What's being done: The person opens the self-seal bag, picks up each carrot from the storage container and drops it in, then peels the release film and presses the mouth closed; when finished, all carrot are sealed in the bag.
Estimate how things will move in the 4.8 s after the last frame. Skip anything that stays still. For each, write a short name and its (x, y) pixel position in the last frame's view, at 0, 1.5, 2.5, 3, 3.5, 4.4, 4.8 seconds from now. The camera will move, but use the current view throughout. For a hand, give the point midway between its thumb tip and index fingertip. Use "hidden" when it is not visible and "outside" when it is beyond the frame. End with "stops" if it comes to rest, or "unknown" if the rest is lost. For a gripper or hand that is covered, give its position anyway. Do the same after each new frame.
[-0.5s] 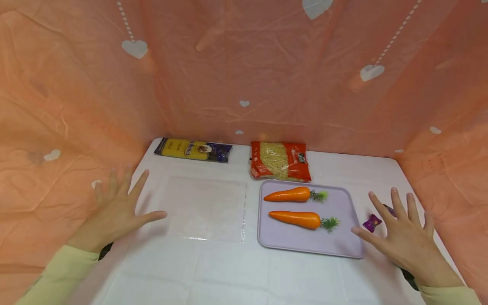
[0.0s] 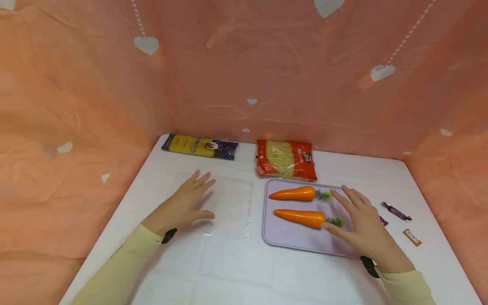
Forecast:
orange carrot with green top: (304, 219) (282, 205) (270, 210) (264, 205) (247, 203) (232, 206) (230, 207)
left hand: (211, 199) (233, 205) (231, 197) (230, 195) stops
right hand: (324, 209) (280, 207) (269, 212) (267, 207) (248, 204) (234, 205) (279, 191)

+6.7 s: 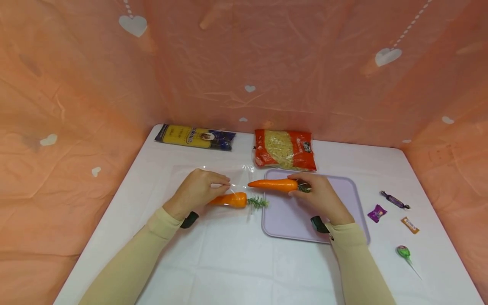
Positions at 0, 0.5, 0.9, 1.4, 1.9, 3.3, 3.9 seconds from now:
orange carrot with green top: (278, 185) (260, 185) (243, 184) (235, 188) (232, 191) (226, 194) (226, 187)
left hand: (226, 187) (227, 187) (228, 187) (227, 186) (226, 186) (238, 169) (234, 166)
right hand: (286, 187) (266, 186) (246, 186) (236, 188) (232, 190) (224, 219) (235, 213)

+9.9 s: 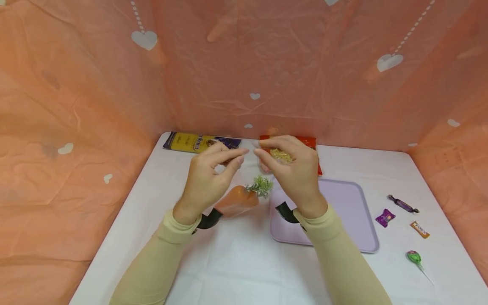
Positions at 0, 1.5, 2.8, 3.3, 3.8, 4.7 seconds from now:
orange carrot with green top: (249, 201) (248, 200) (247, 198) (247, 198) (247, 197) (239, 189)
orange carrot with green top: (233, 198) (234, 197) (232, 195) (231, 194) (232, 194) (225, 190)
clear self-seal plastic bag: (242, 183) (242, 184) (240, 181) (240, 180) (239, 179) (234, 174)
thin clear release film strip: hidden hidden (283, 153) (298, 164) (310, 173) (322, 208)
left hand: (242, 156) (245, 156) (237, 153) (233, 151) (232, 151) (227, 147)
right hand: (254, 148) (253, 147) (303, 150) (324, 164) (338, 175) (340, 191)

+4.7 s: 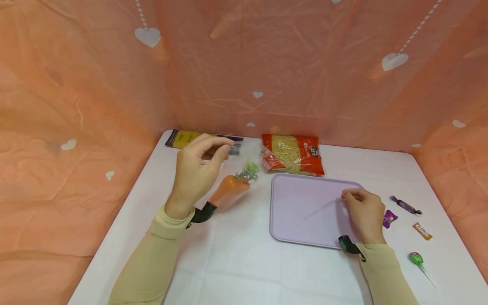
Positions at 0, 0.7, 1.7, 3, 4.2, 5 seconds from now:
orange carrot with green top: (241, 187) (245, 192) (242, 190) (249, 188) (264, 189) (265, 189)
orange carrot with green top: (226, 188) (229, 192) (228, 190) (235, 189) (249, 187) (248, 186)
thin clear release film strip: (323, 208) (323, 210) (321, 210) (311, 213) stops
left hand: (229, 146) (232, 149) (232, 149) (224, 145) (210, 155) (208, 157)
right hand: (342, 191) (342, 197) (338, 196) (275, 162) (285, 164) (287, 169)

